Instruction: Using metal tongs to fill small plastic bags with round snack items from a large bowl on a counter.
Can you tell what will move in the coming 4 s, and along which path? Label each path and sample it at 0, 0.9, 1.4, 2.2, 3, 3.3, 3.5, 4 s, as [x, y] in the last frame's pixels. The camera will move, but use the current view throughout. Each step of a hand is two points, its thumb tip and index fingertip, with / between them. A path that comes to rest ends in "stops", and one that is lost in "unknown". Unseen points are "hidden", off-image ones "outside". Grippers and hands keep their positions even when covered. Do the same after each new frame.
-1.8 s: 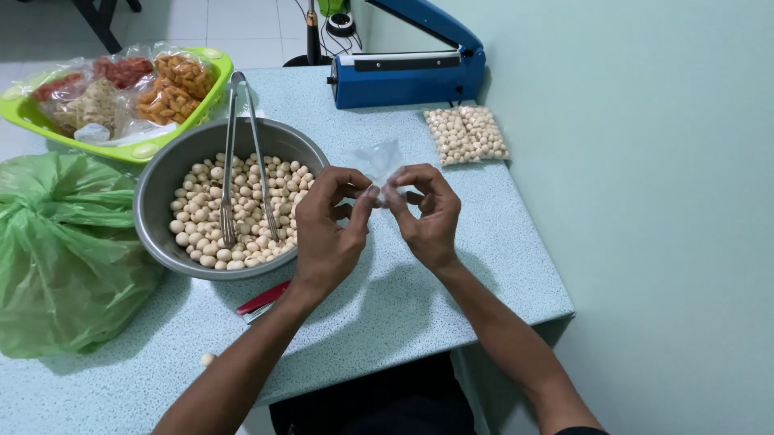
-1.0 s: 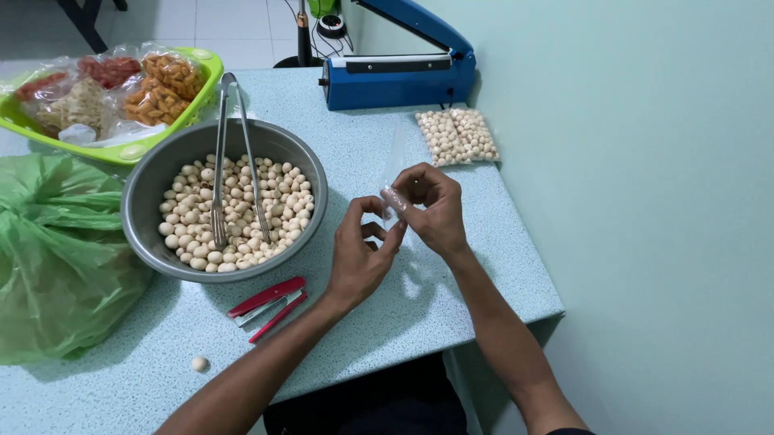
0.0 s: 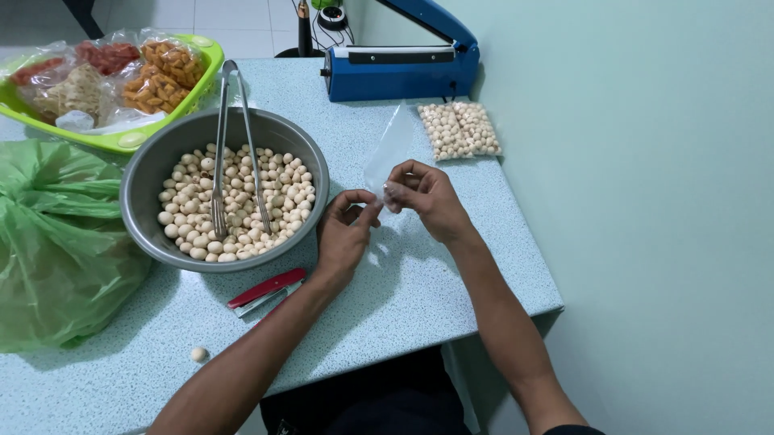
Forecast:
small clear plastic bag: [389, 160] [390, 189] [380, 182] [380, 197] [379, 194] [383, 193] [400, 204] [404, 198]
left hand: [378, 202]/[374, 197] [368, 196]/[375, 213] [363, 189]/[373, 198] [366, 197]/[362, 198] [378, 201]/[373, 213] [381, 203]/[379, 215] [387, 208]/[384, 222] [388, 210]/[374, 192]
right hand: [386, 185]/[389, 182] [407, 177]/[411, 200] [387, 187]/[397, 174] [385, 194]/[393, 196] [393, 194]/[394, 197] [369, 246]/[375, 171] [379, 234]/[376, 174] [387, 217]/[383, 184]

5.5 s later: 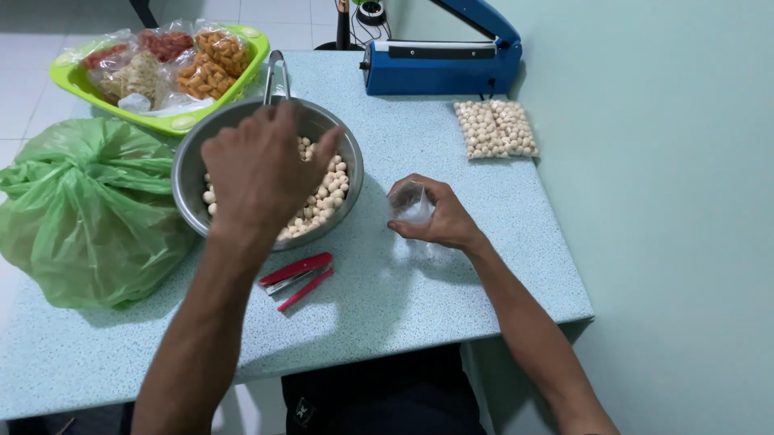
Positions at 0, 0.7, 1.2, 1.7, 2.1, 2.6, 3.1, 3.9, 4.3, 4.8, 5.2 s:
small clear plastic bag: [412, 208] [396, 208] [400, 213] [403, 215] [403, 211] [407, 209] [404, 203] [383, 216] [382, 216] [401, 179] [383, 200]
metal tongs: [277, 87] [280, 78] [299, 124] [344, 145] [346, 159] [352, 170] [287, 132] [234, 123] [236, 129] [221, 128] [227, 121]
left hand: [336, 141]/[292, 137] [307, 112]/[281, 97] [365, 164]/[357, 148] [386, 194]/[378, 155] [392, 189]/[381, 163] [393, 195]/[388, 165] [360, 164]/[338, 123] [286, 137]/[260, 156] [279, 144]/[251, 162] [258, 130]/[250, 135] [263, 122]/[252, 131]
right hand: [389, 228]/[389, 199] [374, 229]/[378, 205] [372, 228]/[376, 211] [379, 230]/[380, 210] [378, 222]/[381, 196] [375, 216]/[384, 186] [380, 216]/[388, 187] [361, 234]/[364, 205] [361, 233]/[363, 203] [373, 192]/[379, 163] [360, 219]/[363, 187]

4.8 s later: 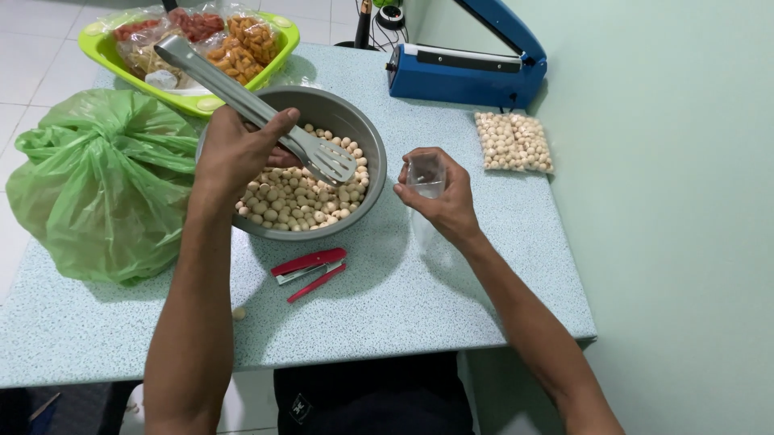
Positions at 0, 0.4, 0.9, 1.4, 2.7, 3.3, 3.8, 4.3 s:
small clear plastic bag: [426, 179] [406, 198] [403, 209] [406, 205] [467, 168] [459, 172] [456, 169] [448, 171]
metal tongs: [254, 110] [262, 103] [306, 117] [306, 106] [445, 80] [478, 82] [415, 42] [421, 43]
left hand: [292, 116]/[281, 120] [300, 108]/[284, 116] [351, 127]/[320, 129] [365, 123]/[338, 113] [445, 119]/[440, 72] [501, 108]/[486, 65] [431, 61]/[418, 6] [436, 58]/[424, 31]
right hand: [397, 189]/[406, 161] [381, 214]/[386, 183] [378, 226]/[382, 198] [384, 214]/[389, 194] [444, 164]/[458, 147] [435, 166]/[441, 161] [432, 169]/[445, 151] [425, 172]/[437, 153]

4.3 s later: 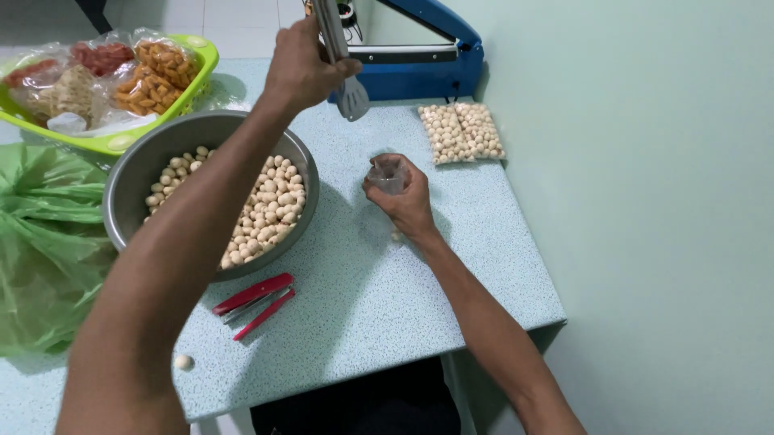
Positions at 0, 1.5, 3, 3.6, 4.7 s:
small clear plastic bag: [388, 180] [346, 223] stops
metal tongs: [337, 51] [162, 135] [188, 149] [222, 149] [173, 149]
left hand: [357, 64]/[339, 38] [215, 153]/[185, 157] [222, 150]/[216, 157] [279, 167]/[259, 171] [220, 160]/[192, 163]
right hand: [363, 185]/[374, 163] [323, 234]/[326, 210] [315, 243]/[320, 215] stops

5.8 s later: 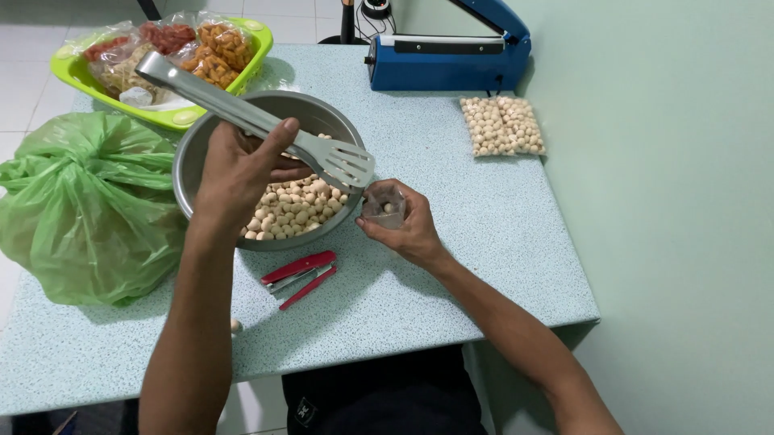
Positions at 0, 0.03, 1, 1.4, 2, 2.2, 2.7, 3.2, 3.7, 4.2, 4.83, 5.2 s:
metal tongs: [254, 120] [258, 119] [250, 128] [250, 128] [251, 120] [275, 124] [216, 105] [249, 129] [234, 125] [277, 124] [319, 144] [314, 143]
left hand: [286, 123]/[269, 114] [292, 127]/[273, 115] [285, 137]/[255, 132] [280, 139]/[260, 125] [286, 126]/[272, 124] [317, 131]/[293, 127] [269, 122]/[224, 123] [289, 136]/[254, 131] [266, 133]/[255, 127] [323, 138]/[298, 123] [363, 184]/[340, 150] [358, 168]/[345, 148]
right hand: [357, 221]/[364, 195] [357, 221]/[363, 194] [361, 222]/[368, 188] [360, 222]/[369, 189] [361, 222]/[369, 190] [363, 224]/[370, 189] [363, 222]/[372, 187] [362, 218]/[377, 182] [361, 230]/[366, 199] [362, 223]/[361, 199] [366, 218]/[371, 198] [368, 216]/[374, 195]

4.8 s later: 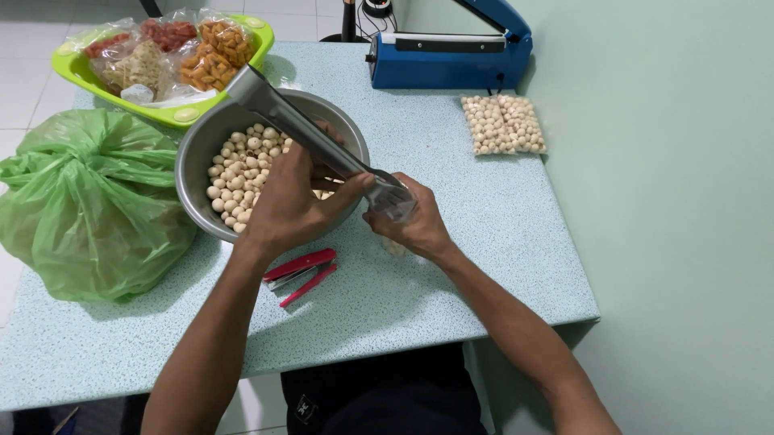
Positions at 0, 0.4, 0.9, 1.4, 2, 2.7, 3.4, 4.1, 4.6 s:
metal tongs: [319, 143] [315, 141] [322, 151] [279, 130] [226, 120] [239, 128] [253, 139] [244, 133] [290, 132]
left hand: [364, 182]/[341, 149] [358, 166]/[346, 147] [352, 173]/[352, 142] [304, 144]/[322, 119] [271, 134]/[242, 126] [276, 127]/[243, 134] [281, 129]/[258, 131] [260, 127]/[245, 132] [313, 124]/[294, 134]
right hand: [366, 217]/[371, 196] [368, 215]/[375, 194] [365, 214]/[374, 181] [369, 207]/[379, 181] [368, 213]/[375, 183] [369, 217]/[373, 186] [370, 218]/[374, 188] [367, 227]/[370, 197] [369, 230]/[369, 202]

